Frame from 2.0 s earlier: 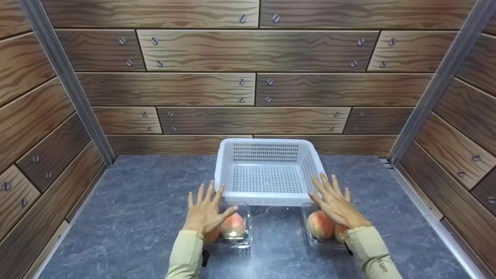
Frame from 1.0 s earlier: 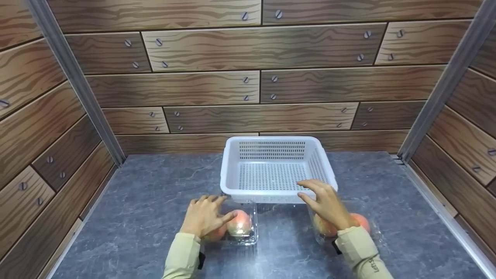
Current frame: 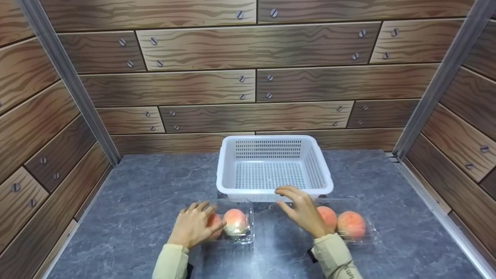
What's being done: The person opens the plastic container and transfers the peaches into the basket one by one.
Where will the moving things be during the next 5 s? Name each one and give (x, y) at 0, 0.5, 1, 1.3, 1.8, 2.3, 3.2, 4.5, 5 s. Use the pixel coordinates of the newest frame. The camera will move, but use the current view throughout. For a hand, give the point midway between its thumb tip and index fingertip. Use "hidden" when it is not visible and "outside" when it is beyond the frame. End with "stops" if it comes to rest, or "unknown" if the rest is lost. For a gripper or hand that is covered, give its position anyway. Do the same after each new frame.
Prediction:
left hand: (229, 217) (227, 221) (227, 221) (228, 220) (229, 222) (229, 225) (229, 227) (226, 227) (224, 228)
right hand: (283, 199) (254, 218) (248, 227) (246, 228) stops

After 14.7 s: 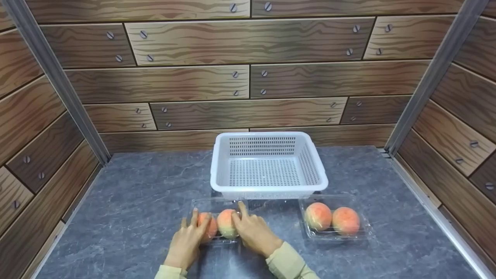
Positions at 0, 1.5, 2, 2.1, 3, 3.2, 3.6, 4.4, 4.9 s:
left hand: (210, 229) (204, 227) (198, 219) (196, 220) (192, 215) (192, 213) (193, 210) (193, 207) (189, 207)
right hand: (247, 221) (246, 221) (249, 213) (250, 212) (251, 203) (251, 202) (251, 199) (252, 195) (252, 194)

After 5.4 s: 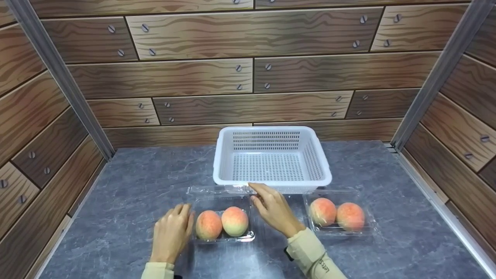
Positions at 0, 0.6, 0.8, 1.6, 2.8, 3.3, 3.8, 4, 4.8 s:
left hand: (200, 211) (214, 219) (216, 221) (216, 225) stops
right hand: (257, 191) (258, 194) (258, 195) (259, 198) (241, 218) (237, 222) stops

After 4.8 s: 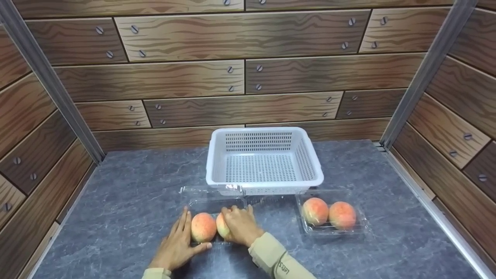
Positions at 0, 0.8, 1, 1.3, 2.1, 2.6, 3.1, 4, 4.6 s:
yellow-pink peach: (225, 225) (226, 222) (227, 220) (228, 218) (232, 216) (240, 211) (248, 210) (263, 192) (268, 181)
right hand: (235, 226) (234, 224) (235, 221) (236, 219) (238, 218) (246, 212) (253, 212) (269, 195) (273, 185)

